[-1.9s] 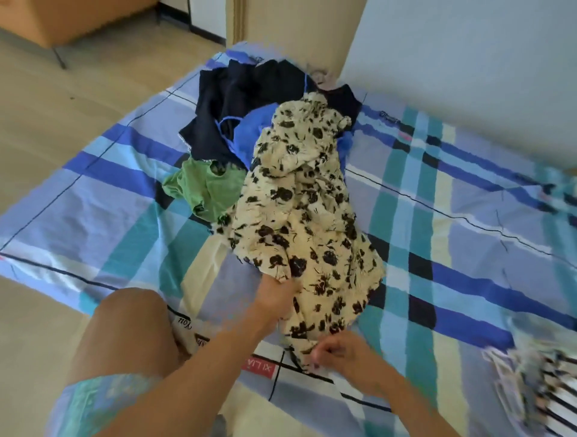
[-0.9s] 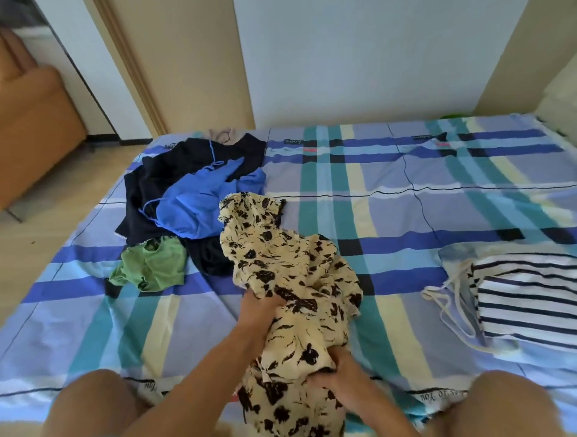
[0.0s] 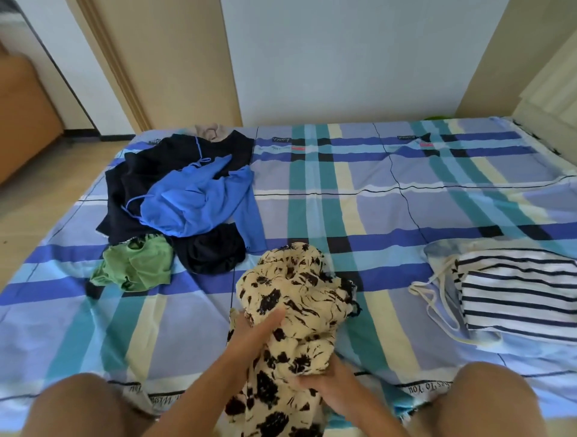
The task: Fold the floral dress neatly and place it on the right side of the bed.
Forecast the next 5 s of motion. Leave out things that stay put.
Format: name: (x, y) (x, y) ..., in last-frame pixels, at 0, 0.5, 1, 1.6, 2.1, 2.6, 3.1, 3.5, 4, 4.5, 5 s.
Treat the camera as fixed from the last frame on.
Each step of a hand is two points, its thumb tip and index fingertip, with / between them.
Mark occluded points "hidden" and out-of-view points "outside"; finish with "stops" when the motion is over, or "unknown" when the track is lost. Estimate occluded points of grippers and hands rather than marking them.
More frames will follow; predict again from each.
cream dress with black floral print: (288, 329) (285, 345) (293, 322) (297, 354) (291, 330) (293, 328) (295, 341) (292, 342) (294, 356) (298, 337) (295, 345)
left hand: (289, 309)/(256, 300) (268, 310)/(267, 297) (248, 251)/(250, 242) (323, 350)/(331, 301) (294, 389)/(297, 380) (306, 364)/(313, 346) (221, 300)/(224, 306) (286, 319)/(289, 297) (286, 354)/(316, 303) (254, 290)/(247, 281) (262, 373)/(295, 296)
right hand: (284, 387)/(295, 340) (324, 340)/(350, 310) (366, 316)/(363, 307) (346, 345)/(340, 312) (361, 318)/(359, 312) (377, 331)/(373, 319) (390, 332)/(398, 319) (354, 328)/(366, 292) (337, 357)/(343, 343) (404, 334)/(402, 319) (336, 365)/(350, 344)

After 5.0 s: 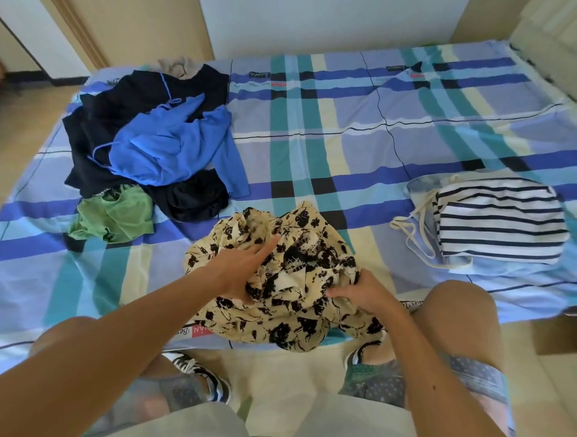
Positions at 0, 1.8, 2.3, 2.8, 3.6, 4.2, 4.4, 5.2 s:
cream dress with black floral print: (281, 279) outside outside outside outside (172, 17) (202, 3) hidden

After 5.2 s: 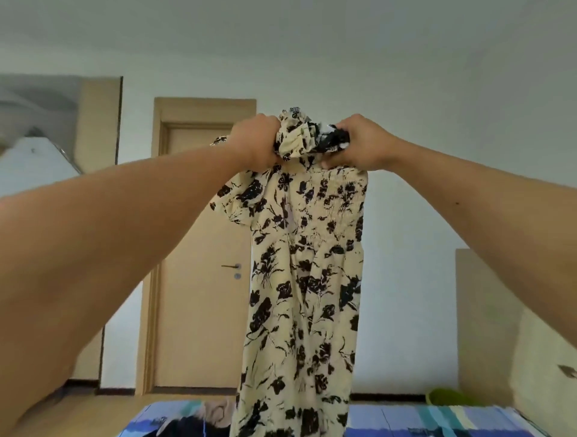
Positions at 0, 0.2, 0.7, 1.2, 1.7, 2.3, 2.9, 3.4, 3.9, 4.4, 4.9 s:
cream dress with black floral print: (302, 284) (303, 298) (309, 385) (299, 284) outside outside outside outside outside outside outside
left hand: (277, 159)/(271, 141) (287, 186)/(281, 162) (287, 325)/(285, 303) (273, 164)/(285, 159) outside outside outside outside outside outside outside
right hand: (320, 165)/(321, 155) (324, 182)/(327, 175) (333, 329)/(325, 315) (341, 169)/(331, 169) outside outside outside outside outside outside unknown

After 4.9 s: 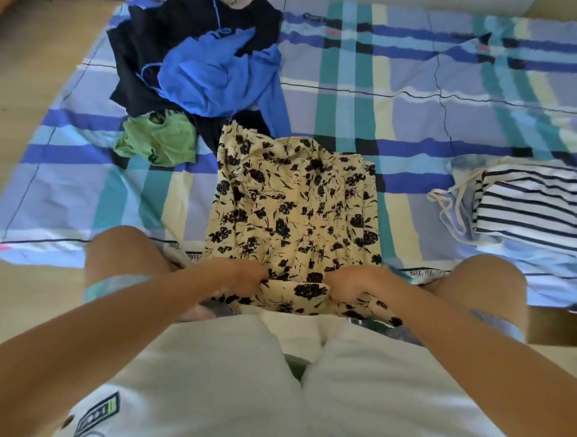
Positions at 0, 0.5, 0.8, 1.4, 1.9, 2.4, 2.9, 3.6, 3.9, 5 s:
cream dress with black floral print: (293, 225) (307, 187) (298, 183) (293, 187) (290, 189) (326, 218) (281, 206) (281, 220) (282, 219) (540, 154)
left hand: (251, 284)/(261, 288) (265, 129)/(280, 121) (272, 195)/(287, 165) (305, 211)/(307, 185) (307, 222)/(303, 194) (346, 255)/(344, 227) (249, 168)/(270, 188) (266, 227)/(242, 224) (266, 222)/(253, 230) outside/(545, 158)
right hand: (337, 296)/(329, 282) (359, 144)/(356, 139) (320, 202)/(322, 170) (346, 205)/(370, 203) (330, 211)/(340, 213) (389, 234)/(411, 218) (260, 220)/(257, 169) (295, 216)/(323, 206) (295, 219)/(315, 200) outside

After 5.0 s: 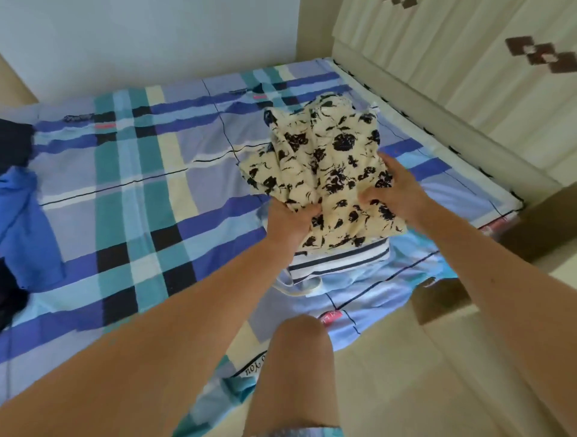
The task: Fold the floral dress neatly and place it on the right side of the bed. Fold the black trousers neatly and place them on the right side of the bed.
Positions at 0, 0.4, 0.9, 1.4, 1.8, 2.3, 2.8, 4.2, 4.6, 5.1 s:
cream dress with black floral print: (325, 176) (333, 218) stops
black trousers: (9, 296) (9, 296) (9, 296) (9, 296) (9, 296) (7, 296) outside hidden outside (14, 318)
left hand: (320, 207)/(296, 200) (314, 237)/(313, 188) (264, 235)/(257, 198) (0, 332)/outside outside outside outside unknown
right hand: (359, 200)/(374, 158) (348, 218)/(359, 180) (274, 212)/(284, 170) (82, 274)/(89, 222) outside (24, 342)/(29, 295) outside unknown

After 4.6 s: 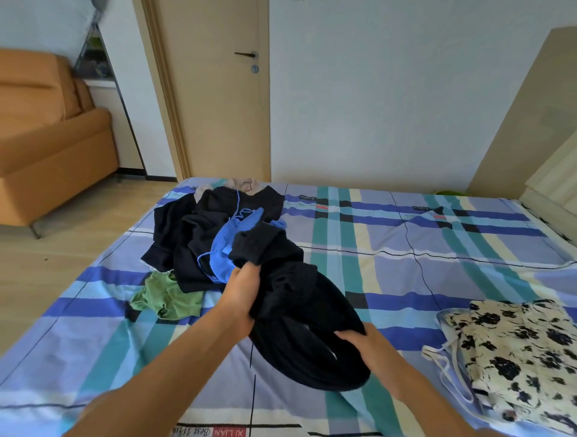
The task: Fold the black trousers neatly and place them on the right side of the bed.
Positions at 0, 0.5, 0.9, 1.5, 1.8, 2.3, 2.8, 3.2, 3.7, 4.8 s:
black trousers: (298, 311) (301, 309) (304, 308) (295, 352) (310, 295) (338, 30) outside (343, 85) (317, 161) (312, 208)

